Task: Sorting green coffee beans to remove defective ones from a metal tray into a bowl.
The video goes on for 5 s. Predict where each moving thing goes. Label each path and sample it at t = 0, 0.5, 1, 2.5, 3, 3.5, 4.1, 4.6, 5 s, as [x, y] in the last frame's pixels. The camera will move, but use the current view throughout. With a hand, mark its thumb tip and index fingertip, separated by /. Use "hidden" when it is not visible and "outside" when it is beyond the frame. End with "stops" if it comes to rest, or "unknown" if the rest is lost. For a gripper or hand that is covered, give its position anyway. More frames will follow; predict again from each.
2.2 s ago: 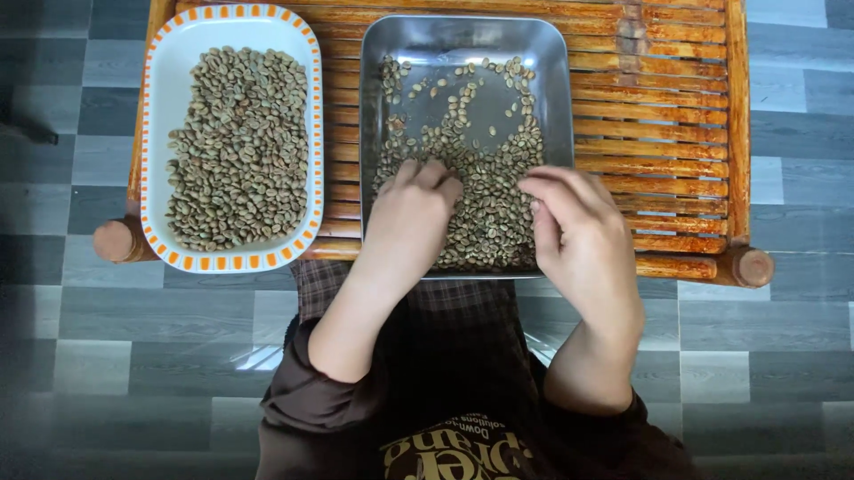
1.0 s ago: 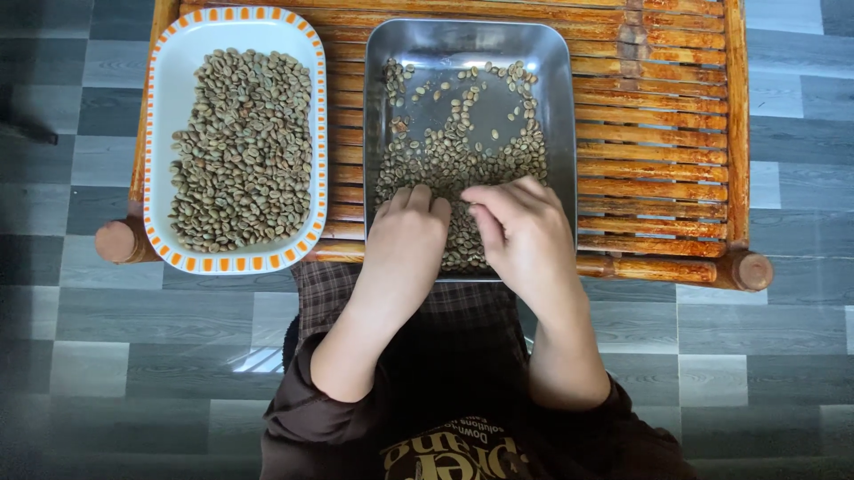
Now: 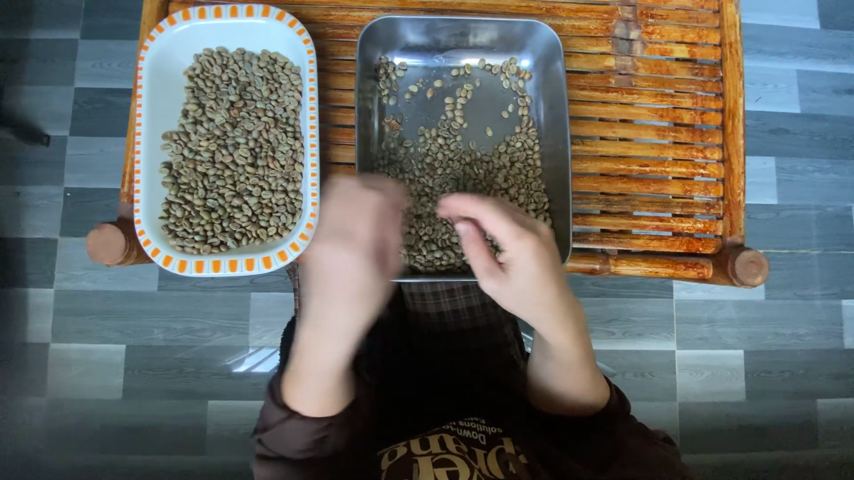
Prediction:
left hand: [376, 200]/[399, 205] [333, 199]/[336, 197] [407, 227]/[419, 228] [432, 201]/[447, 193] [320, 182]/[309, 168] [404, 211]/[403, 205] [422, 222]/[435, 216] [435, 201]/[450, 190] [251, 184]/[237, 158]
right hand: [463, 226]/[439, 204] [476, 237]/[459, 232] [518, 211]/[498, 196] [521, 211]/[504, 208] [440, 242]/[434, 231] [442, 221]/[429, 218] [508, 203]/[482, 168] [496, 203]/[461, 157] [502, 195]/[483, 161]

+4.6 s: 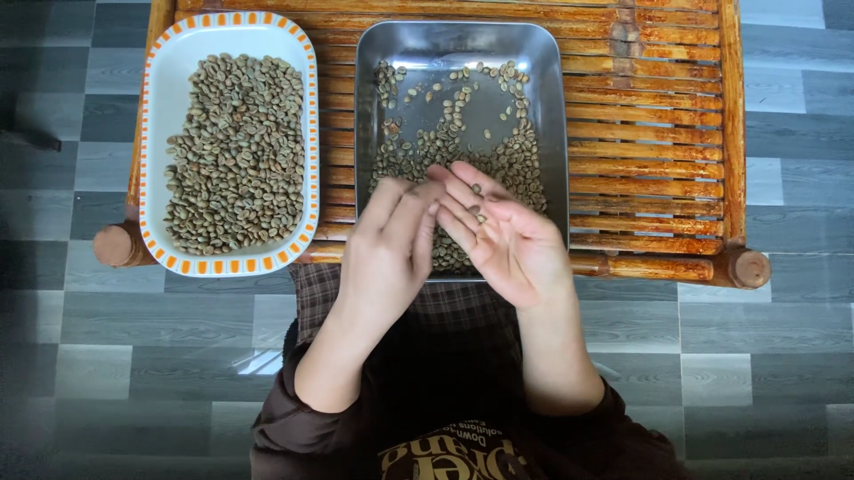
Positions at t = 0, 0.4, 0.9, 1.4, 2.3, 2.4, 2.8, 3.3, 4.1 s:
small handful of green coffee beans: [478, 212] [496, 208] hidden hidden hidden hidden hidden [478, 225] hidden
left hand: [430, 203]/[444, 191] [250, 188]/[236, 163] [457, 224]/[462, 205] [472, 218]/[480, 213] [453, 227]/[457, 231] [476, 233]/[482, 233] [482, 238]/[484, 225] [425, 221]/[428, 222] [413, 234]/[415, 210]
right hand: [491, 205]/[456, 160] [497, 198]/[479, 164] [510, 179]/[475, 167] [531, 177]/[451, 166] [505, 182]/[432, 179] [507, 181]/[429, 178] [516, 186]/[432, 180] [542, 178]/[464, 160] [538, 196]/[463, 163]

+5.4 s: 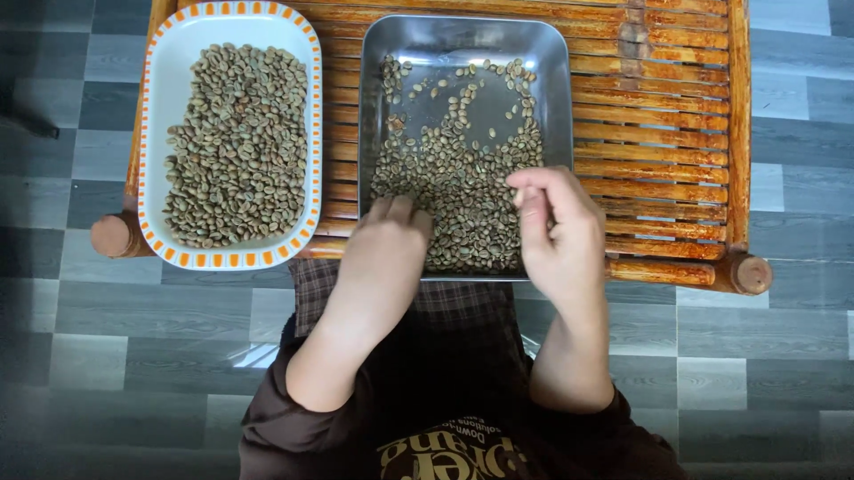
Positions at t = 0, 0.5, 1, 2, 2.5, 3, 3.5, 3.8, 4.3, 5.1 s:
left hand: [413, 227]/[423, 223] [465, 246]/[469, 230] [420, 196]/[437, 197] [447, 230]/[448, 212] [425, 207]/[438, 203] [418, 210]/[421, 197] [440, 210]/[448, 206] [455, 202]/[464, 182] [276, 161]/[321, 148] [366, 184]/[376, 176]
right hand: [530, 194]/[505, 186] [504, 210]/[493, 210] [496, 214]/[481, 209] [492, 216]/[484, 208] [493, 218]/[480, 209] [457, 227]/[452, 219] [542, 191]/[523, 187] [521, 187]/[496, 181] [505, 183]/[497, 159] [530, 172]/[504, 142]

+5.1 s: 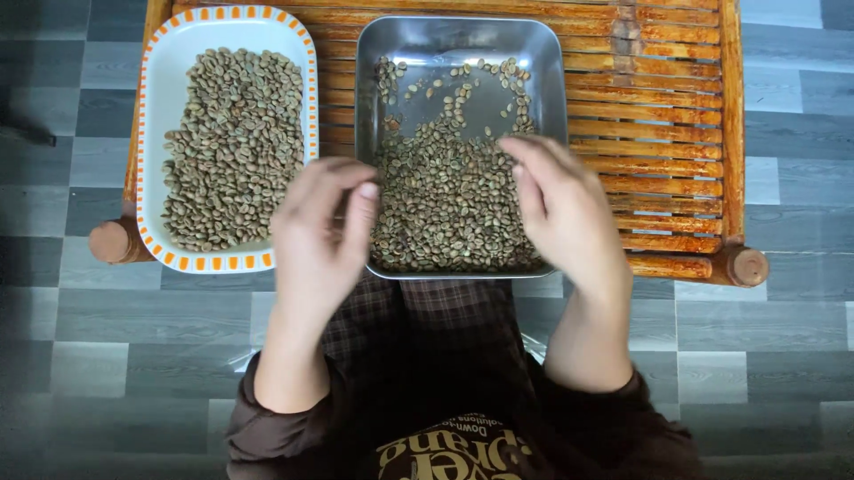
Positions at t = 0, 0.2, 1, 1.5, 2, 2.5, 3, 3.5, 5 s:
left hand: [368, 183]/[377, 175] [396, 194]/[401, 187] [433, 228]/[444, 215] [428, 225]/[434, 215] [245, 195]/[238, 193] [437, 230]/[449, 219] [394, 223]/[400, 208] [428, 214]/[422, 204] [435, 220]/[440, 207]
right hand: [526, 170]/[500, 141] [530, 185]/[504, 159] [459, 235]/[452, 208] [460, 230]/[452, 223] [505, 194]/[484, 179] [487, 210]/[472, 194] [497, 211]/[472, 196] [490, 212]/[463, 202] [467, 215]/[455, 208]

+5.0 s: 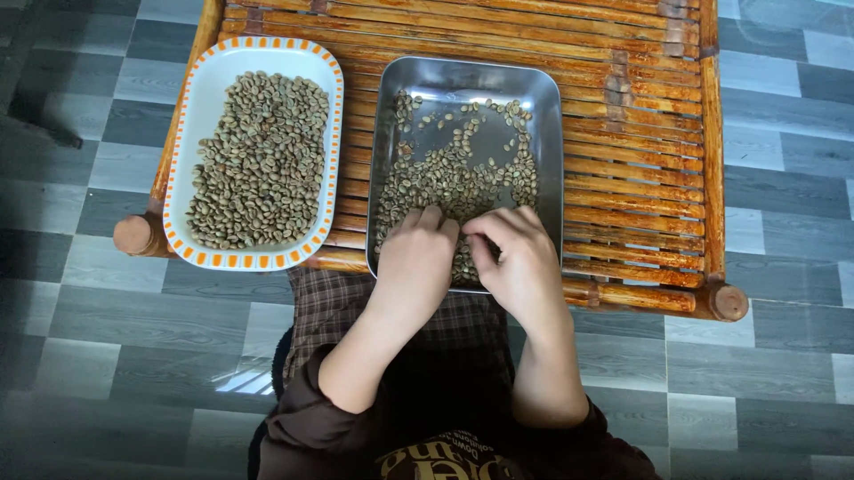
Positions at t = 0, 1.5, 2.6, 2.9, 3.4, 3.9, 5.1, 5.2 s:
left hand: [443, 244]/[448, 233] [468, 230]/[476, 230] [468, 250]/[471, 228] [468, 236]/[478, 230] [461, 229]/[484, 221] [330, 180]/[344, 166] [474, 238]/[483, 231] [473, 235]/[487, 228]
right hand: [473, 240]/[463, 232] [507, 227]/[496, 215] [505, 227]/[493, 218] [509, 227]/[498, 218] stops

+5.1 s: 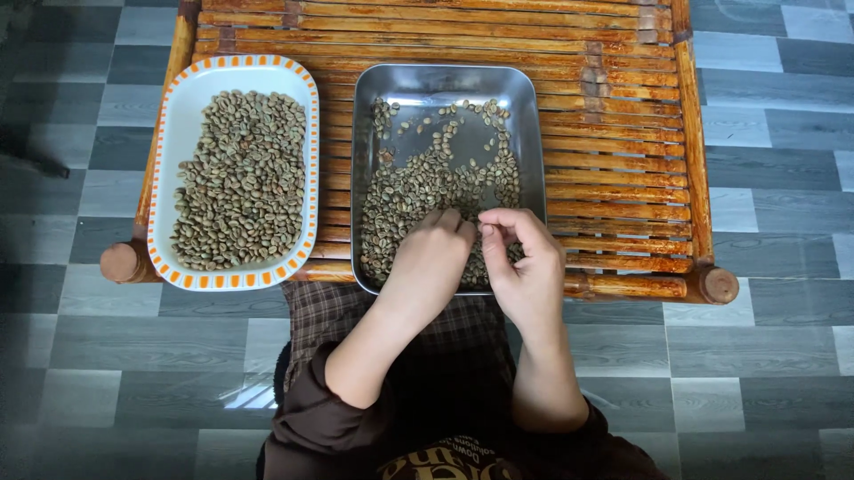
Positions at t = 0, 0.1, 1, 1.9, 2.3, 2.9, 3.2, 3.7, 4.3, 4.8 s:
left hand: [455, 241]/[465, 233] [454, 238]/[467, 230] [419, 231]/[411, 220] [457, 227]/[462, 221] [344, 206]/[356, 195] [438, 239]/[441, 223] [466, 232]/[466, 224] [416, 222]/[423, 217] [439, 242]/[446, 229] [436, 233]/[449, 231]
right hand: [488, 226]/[478, 217] [488, 226]/[478, 217] [455, 246]/[448, 241] [469, 233]/[454, 225] [453, 232]/[444, 216] [458, 233]/[453, 226] [470, 228]/[464, 222] [479, 224]/[475, 217] [456, 235]/[456, 232] [469, 236]/[467, 229]

